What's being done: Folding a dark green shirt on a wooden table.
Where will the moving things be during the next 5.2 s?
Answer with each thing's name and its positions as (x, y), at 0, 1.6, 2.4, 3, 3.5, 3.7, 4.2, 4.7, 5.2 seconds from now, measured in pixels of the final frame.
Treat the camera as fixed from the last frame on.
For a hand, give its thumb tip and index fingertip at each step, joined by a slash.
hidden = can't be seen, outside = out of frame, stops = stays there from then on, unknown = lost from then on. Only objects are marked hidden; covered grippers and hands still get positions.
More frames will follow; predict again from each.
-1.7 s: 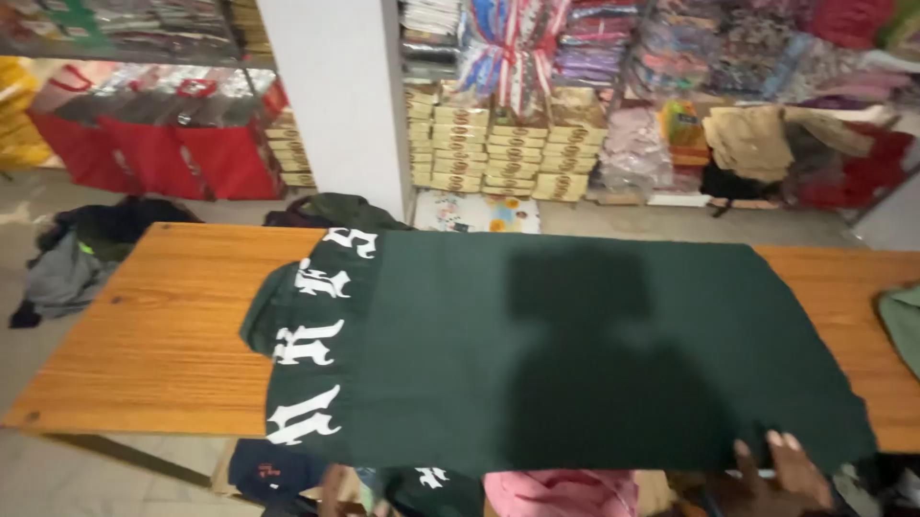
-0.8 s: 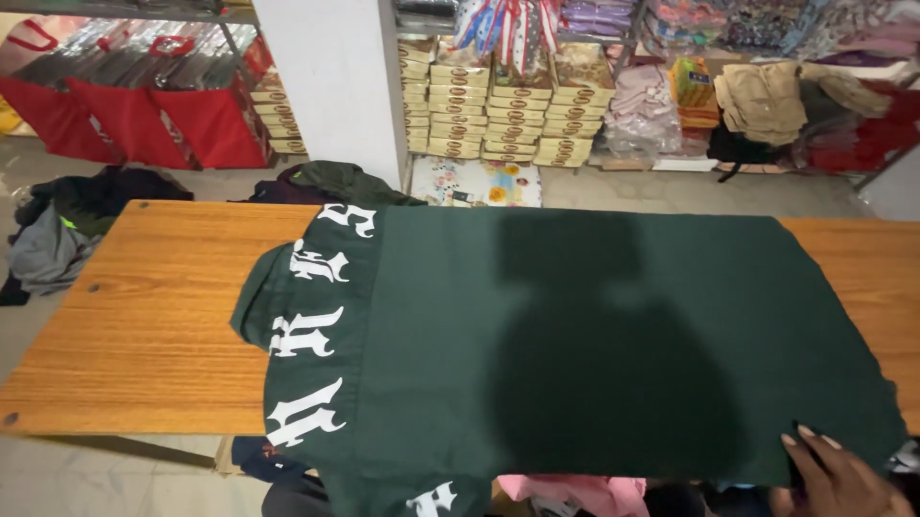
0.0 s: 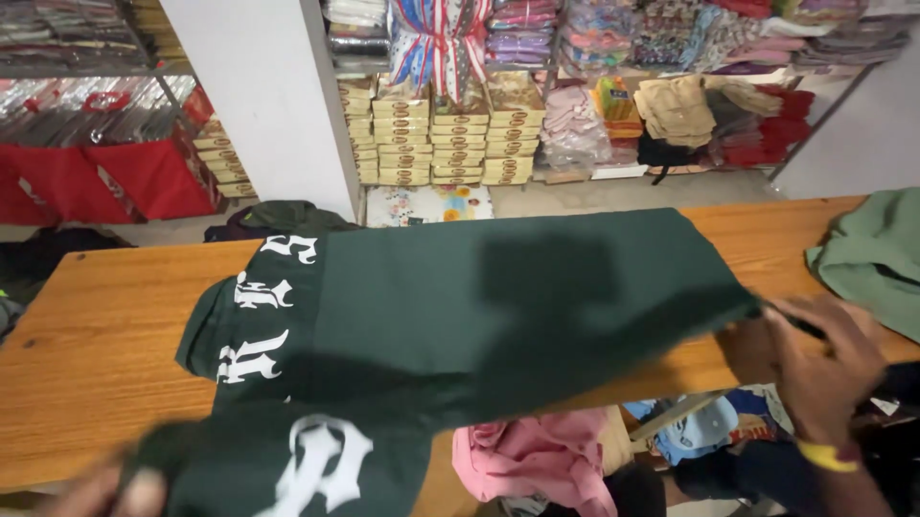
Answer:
dark green shirt with white lettering: (467, 316) (468, 286) (455, 278) (471, 283) (470, 291) (471, 289) (473, 288) (476, 281) (471, 277)
left hand: (146, 429)/(151, 419) (257, 377)/(251, 339) (241, 373)/(225, 342) (243, 380)/(212, 366) (247, 388)/(213, 360) (274, 381)/(256, 352) (353, 368)/(353, 342) (406, 337)/(406, 331) (462, 360)/(469, 314)

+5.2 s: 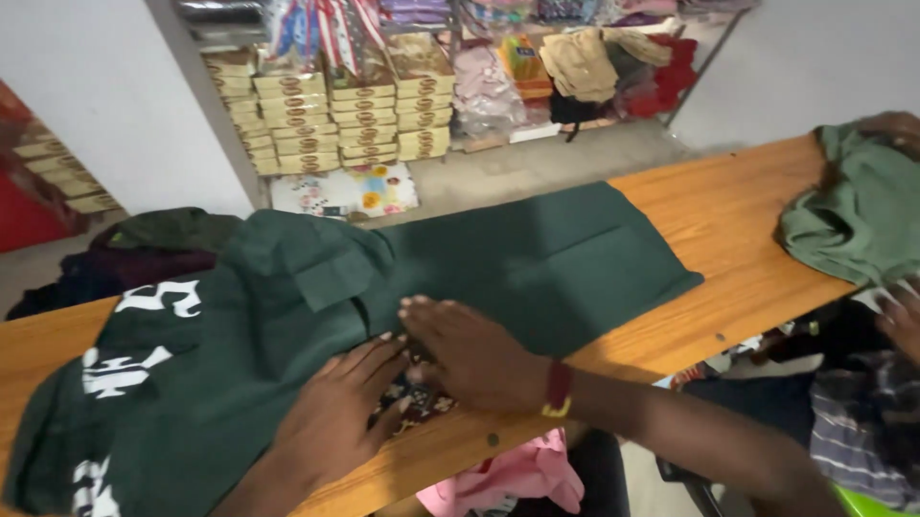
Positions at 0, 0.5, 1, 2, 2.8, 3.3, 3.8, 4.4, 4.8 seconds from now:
left hand: (399, 412)/(399, 355) (408, 419)/(428, 360) (416, 420)/(422, 356) (401, 445)/(392, 379) (471, 380)/(442, 314) (456, 380)/(443, 335) (483, 392)/(445, 320) (241, 449)/(179, 401) (224, 491)/(148, 440)
right hand: (416, 370)/(407, 311) (632, 255)/(659, 219) (435, 365)/(430, 297) (616, 281)/(640, 242) (596, 281)/(615, 237) (445, 365)/(441, 303) (604, 272)/(621, 228) stops

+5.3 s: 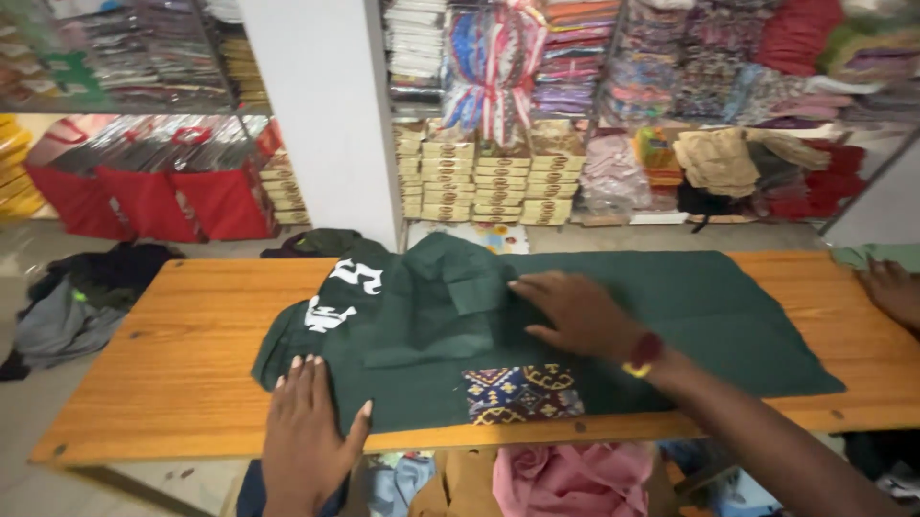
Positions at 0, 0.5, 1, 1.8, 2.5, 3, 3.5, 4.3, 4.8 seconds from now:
left hand: (364, 404)/(316, 358) (368, 406)/(321, 360) (367, 404)/(315, 363) (357, 407)/(310, 356) (337, 425)/(351, 380) (357, 423)/(353, 383) (480, 379)/(485, 330) (497, 402)/(502, 330) (518, 373)/(509, 313)
right hand: (531, 327)/(521, 282) (517, 257)/(520, 264) (799, 251)/(806, 269) (854, 253)/(842, 255) (865, 333)/(855, 322) (818, 342)/(814, 344) (530, 350)/(540, 322) (721, 328)/(748, 289) (545, 359)/(553, 304)

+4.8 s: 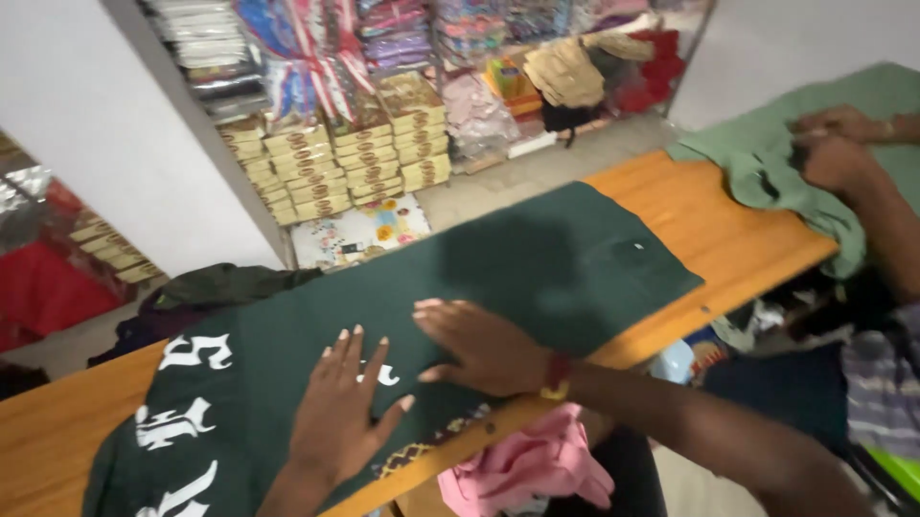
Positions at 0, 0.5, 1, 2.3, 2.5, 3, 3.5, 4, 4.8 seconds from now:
dark green shirt with white lettering: (410, 337) (410, 337) (410, 337) (406, 365) (404, 365) (396, 365) (396, 365) (396, 365) (405, 358)
left hand: (407, 398)/(383, 334) (414, 404)/(387, 336) (402, 403)/(386, 352) (338, 481)/(304, 410) (344, 485)/(309, 412) (431, 421)/(384, 354) (391, 424)/(332, 365) (325, 464)/(288, 407) (193, 315)/(173, 336)
right hand: (428, 376)/(425, 311) (589, 290)/(597, 244) (380, 399)/(374, 331) (597, 313)/(608, 264) (592, 310)/(604, 260) (452, 400)/(442, 334) (593, 320)/(601, 266) (597, 314)/(605, 262) (523, 204)/(542, 211)

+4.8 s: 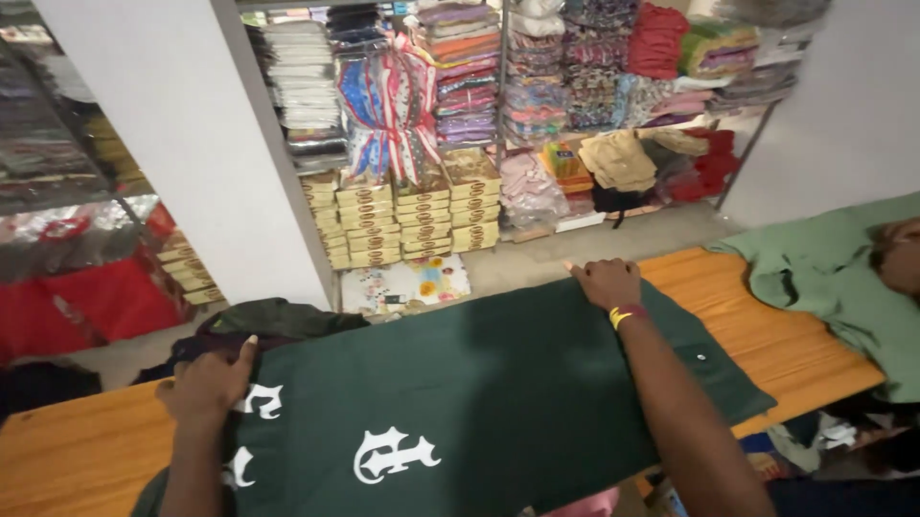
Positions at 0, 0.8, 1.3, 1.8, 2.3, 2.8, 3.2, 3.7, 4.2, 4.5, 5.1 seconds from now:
dark green shirt with white lettering: (453, 409) (444, 408) (444, 404) (442, 403) (442, 403) (441, 405) (442, 404) (436, 404) (434, 409) (436, 415) (432, 422)
left hand: (253, 344)/(230, 361) (250, 351)/(243, 352) (251, 343)/(241, 342) (247, 345)/(242, 335) (246, 341)/(244, 333) (252, 343)/(250, 334) (253, 344)/(250, 336) (227, 332)/(223, 321) (229, 333)/(226, 324) (248, 345)/(244, 338) (224, 337)/(221, 332)
right hand: (570, 269)/(587, 276) (581, 263)/(599, 258) (579, 254)/(602, 251) (591, 247)/(602, 238) (585, 247)/(597, 239) (584, 253)/(592, 247) (571, 257)/(589, 247) (589, 246)/(602, 244) (592, 250)/(604, 243) (583, 255)/(590, 248) (587, 254)/(593, 250)

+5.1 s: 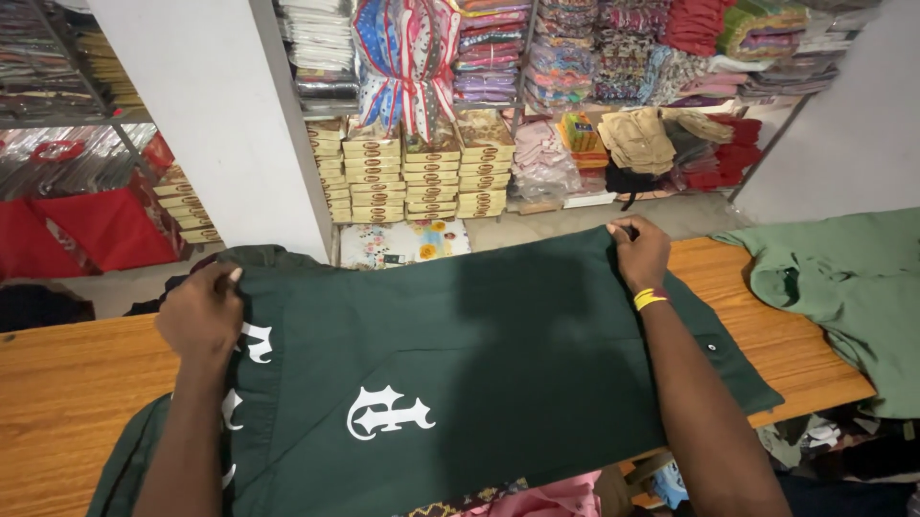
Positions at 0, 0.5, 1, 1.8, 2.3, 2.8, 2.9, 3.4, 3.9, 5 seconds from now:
dark green shirt with white lettering: (448, 373) (450, 371) (448, 371) (451, 366) (454, 380) (448, 422) (453, 423) (455, 424) (460, 413) (445, 437)
left hand: (235, 275)/(232, 270) (244, 274)/(239, 269) (248, 273)/(240, 269) (257, 298)/(253, 282) (208, 301)/(207, 291) (168, 394)/(175, 377) (173, 419)/(183, 398) (230, 463)/(216, 441) (229, 461)/(216, 435) (205, 445)/(214, 429)
right hand: (609, 226)/(616, 222) (610, 246)/(605, 233) (614, 244)/(610, 233) (613, 240)/(610, 235) (662, 241)/(660, 236) (708, 289)/(712, 289) (708, 299)/(709, 298) (620, 304)/(612, 302) (306, 298)/(336, 293) (387, 471)/(398, 453)

